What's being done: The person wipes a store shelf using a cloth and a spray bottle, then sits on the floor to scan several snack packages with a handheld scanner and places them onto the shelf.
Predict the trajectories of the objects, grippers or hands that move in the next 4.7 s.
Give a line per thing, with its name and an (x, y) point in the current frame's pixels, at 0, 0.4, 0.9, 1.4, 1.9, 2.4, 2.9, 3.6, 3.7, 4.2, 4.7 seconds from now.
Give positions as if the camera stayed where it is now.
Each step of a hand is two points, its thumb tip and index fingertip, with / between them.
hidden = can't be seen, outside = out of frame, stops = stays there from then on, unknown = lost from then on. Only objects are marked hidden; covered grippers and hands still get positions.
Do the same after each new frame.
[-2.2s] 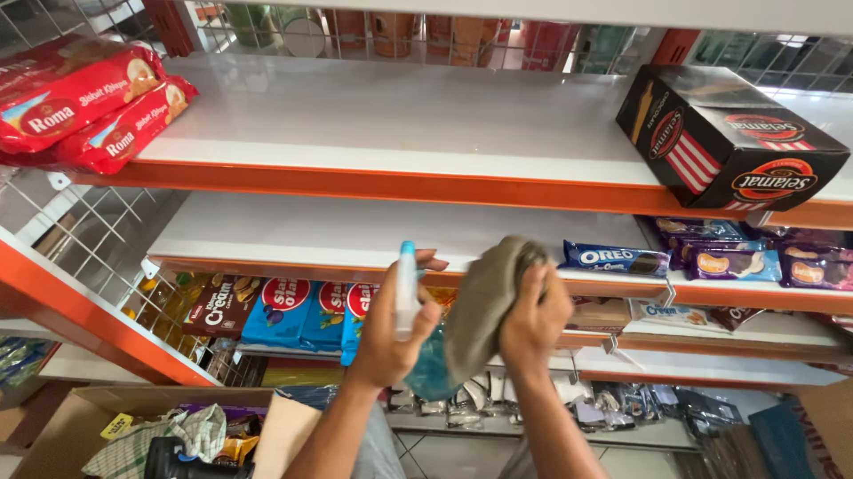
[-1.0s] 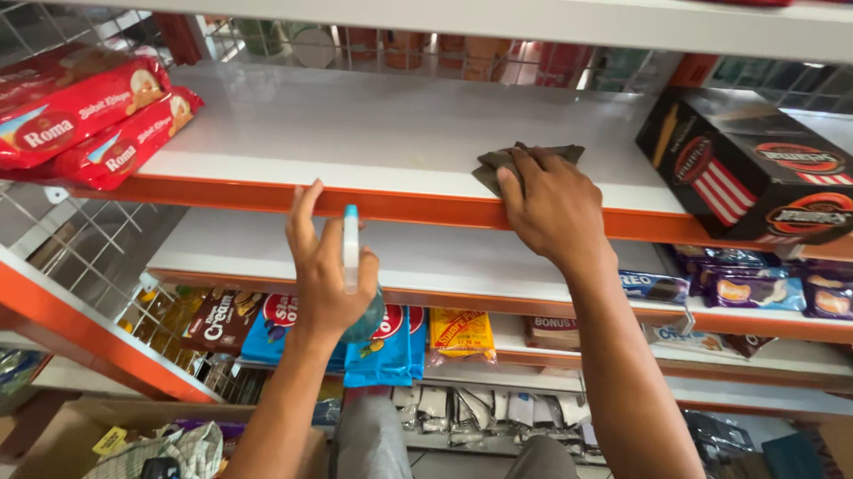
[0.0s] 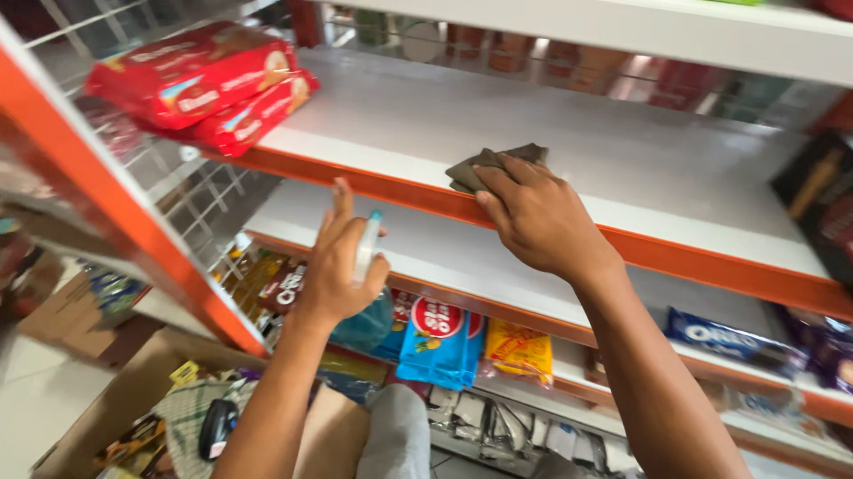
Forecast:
blue spray bottle: (365, 303) (330, 270) (313, 267) (312, 265) (309, 263) (358, 270) (356, 275) (427, 293) (447, 297) (461, 295) (459, 294)
olive green cloth: (490, 166) (332, 140) (350, 109) (387, 147) (377, 106) (495, 164) (386, 132) (613, 176) (652, 183) (543, 169) (618, 163)
left hand: (379, 258)/(376, 234) (333, 231)/(323, 196) (324, 216)/(314, 202) (327, 220)/(323, 196) (327, 217)/(320, 195) (380, 234)/(378, 217) (374, 238)/(380, 219) (450, 264)/(454, 241) (473, 268)/(477, 246) (492, 269)/(493, 236) (489, 268)/(490, 236)
right hand: (484, 196)/(482, 169) (326, 163)/(316, 146) (342, 125)/(350, 125) (385, 176)/(372, 158) (376, 112)/(382, 108) (499, 187)/(496, 178) (372, 148)/(366, 135) (613, 187)/(615, 175) (659, 186)/(668, 177) (542, 187)/(526, 167) (596, 177)/(586, 170)

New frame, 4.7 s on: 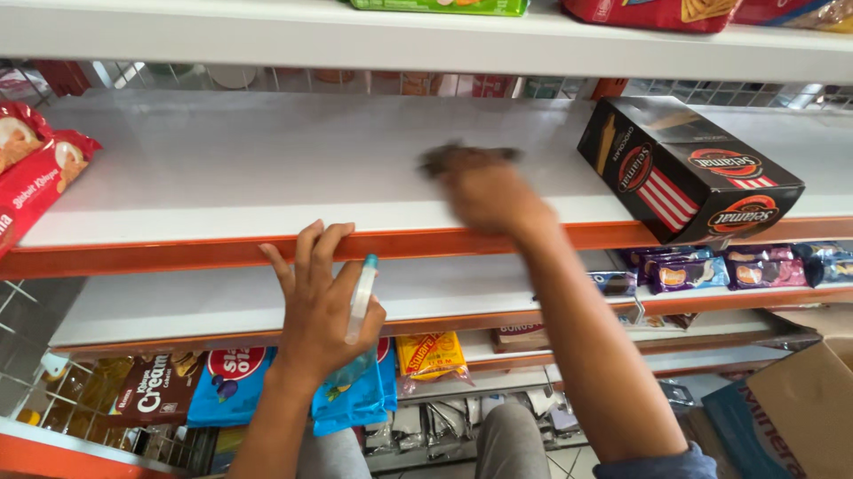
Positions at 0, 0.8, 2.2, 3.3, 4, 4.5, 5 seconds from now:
blue spray bottle: (353, 343) (279, 367) (198, 408) (180, 404) (284, 381) (321, 369) (411, 344)
olive green cloth: (460, 160) (282, 188) (269, 201) (336, 168) (541, 167) (562, 177) (625, 183)
left hand: (375, 304)/(364, 270) (286, 323)/(283, 295) (157, 285)/(183, 288) (169, 239)/(197, 276) (333, 227)/(334, 258) (387, 228)/(372, 259) (476, 220)/(441, 260)
right hand: (445, 178)/(434, 171) (280, 217)/(264, 197) (285, 224)/(264, 194) (355, 167)/(351, 143) (585, 169)/(569, 165) (608, 178)/(590, 169) (650, 192)/(642, 176)

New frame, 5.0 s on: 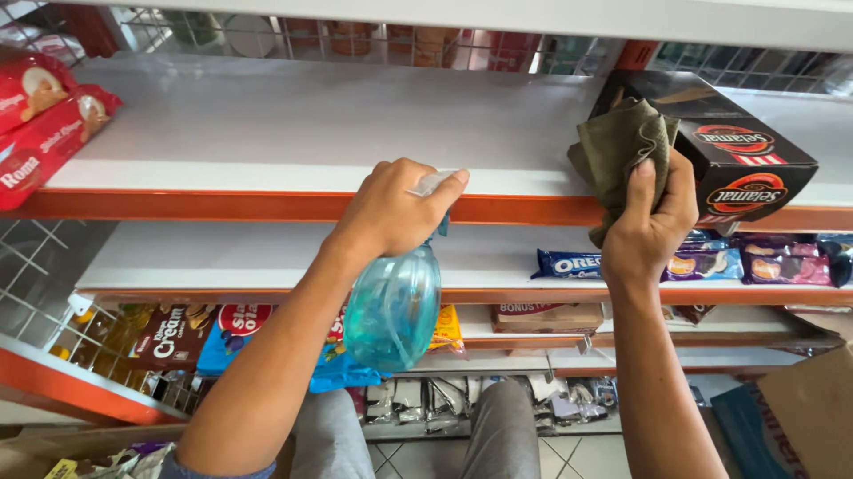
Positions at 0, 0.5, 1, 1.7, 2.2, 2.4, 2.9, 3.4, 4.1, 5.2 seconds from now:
blue spray bottle: (395, 293) (372, 282) (319, 277) (275, 298) (221, 306) (213, 308) (153, 344) (172, 336) (233, 313) (352, 320)
olive green cloth: (622, 153) (587, 129) (479, 139) (292, 151) (376, 147) (232, 164) (141, 135) (229, 147) (306, 127) (308, 160)
left hand: (465, 178)/(432, 217) (411, 201)/(391, 220) (332, 221)/(330, 211) (296, 238)/(279, 223) (236, 247)/(224, 228) (212, 255)/(215, 243) (174, 267)/(156, 252) (185, 260)/(171, 251) (248, 251)/(231, 232) (371, 266)/(353, 250)
right hand: (647, 162)/(641, 147) (574, 131)/(598, 103) (513, 119)/(506, 92) (326, 176)/(297, 148) (406, 170)/(388, 135) (269, 188)/(232, 151) (179, 142)/(136, 113) (260, 157)/(225, 133) (328, 134)/(314, 107) (339, 179)/(321, 151)

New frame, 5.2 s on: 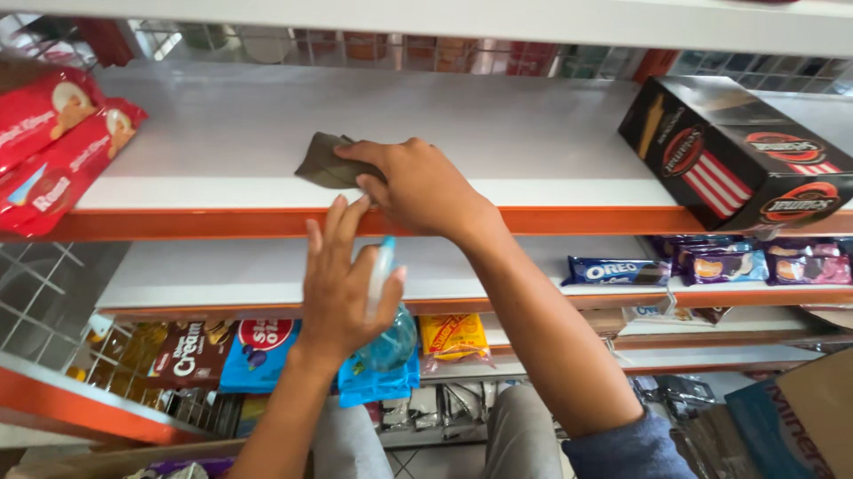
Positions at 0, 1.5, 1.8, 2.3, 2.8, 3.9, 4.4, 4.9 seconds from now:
blue spray bottle: (384, 326) (439, 326) (423, 321) (319, 335) (203, 370) (315, 348) (420, 324) (452, 327)
olive green cloth: (333, 161) (482, 159) (551, 149) (289, 158) (114, 176) (476, 218) (483, 224) (539, 239)
left hand: (401, 271)/(381, 254) (456, 277)/(441, 256) (447, 274)/(436, 252) (324, 285)/(311, 271) (213, 316)/(199, 298) (335, 297)/(324, 278) (448, 291)/(437, 268) (476, 291)/(461, 270)
right hand: (366, 181)/(345, 152) (513, 187)/(498, 158) (580, 158)/(564, 132) (318, 181)/(299, 155) (147, 175)/(117, 159) (501, 241)/(486, 230) (480, 250)/(477, 218) (540, 265)/(564, 235)

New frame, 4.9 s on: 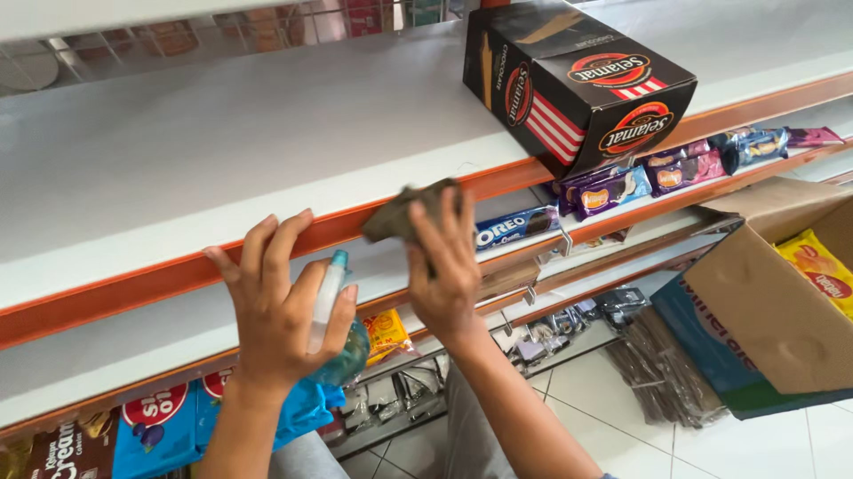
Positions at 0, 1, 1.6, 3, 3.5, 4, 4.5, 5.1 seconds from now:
blue spray bottle: (339, 335) (324, 340) (192, 415) outside (234, 384) (331, 346) (344, 332) (423, 324)
olive green cloth: (407, 213) (469, 195) (249, 259) (64, 317) (377, 198) (402, 212) (555, 226) (571, 208)
left hand: (352, 290)/(333, 271) (341, 294)/(321, 277) (183, 368)/(164, 346) (68, 430)/(56, 413) (242, 330)/(230, 313) (356, 295)/(337, 277) (355, 284)/(331, 270) (446, 275)/(424, 257)
right hand: (418, 238)/(427, 203) (471, 215)/(481, 182) (260, 280)/(210, 267) (92, 365)/outside (387, 209)/(371, 194) (411, 230)/(394, 212) (561, 232)/(595, 193) (576, 211)/(613, 156)

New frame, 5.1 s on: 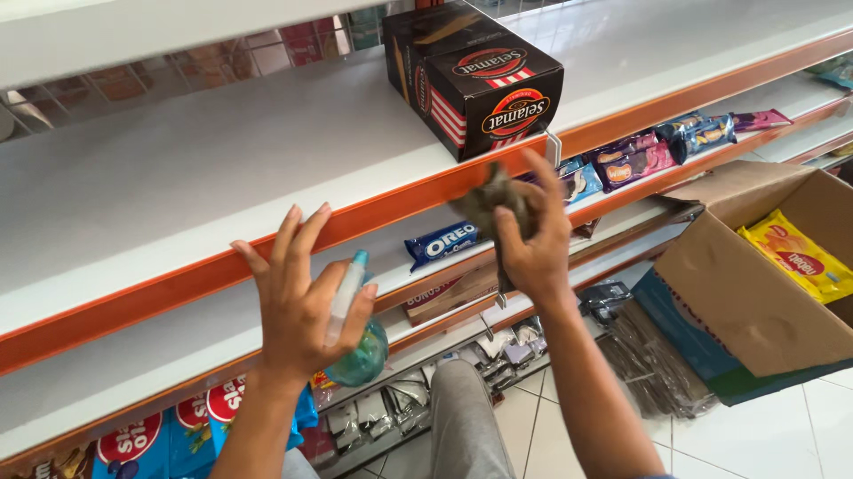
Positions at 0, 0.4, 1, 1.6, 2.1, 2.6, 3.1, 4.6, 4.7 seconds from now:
blue spray bottle: (355, 339) (369, 334) (387, 335) (387, 324) (384, 323) (377, 330) (363, 344) (332, 366) (328, 374)
olive green cloth: (496, 210) (414, 216) (452, 208) (505, 187) (527, 182) (478, 198) (432, 216) (517, 189) (499, 189)
left hand: (373, 288)/(355, 272) (386, 285)/(367, 266) (401, 284)/(381, 271) (397, 276)/(382, 263) (397, 278)/(381, 264) (392, 278)/(374, 260) (381, 293)/(368, 269) (343, 320)/(331, 296) (335, 332)/(325, 308)
right hand: (502, 213)/(528, 156) (415, 235)/(419, 212) (460, 214)/(467, 194) (498, 182)/(511, 167) (523, 178)/(535, 165) (481, 204)/(488, 190) (426, 216)/(438, 203) (515, 173)/(530, 167) (492, 178)/(507, 171)

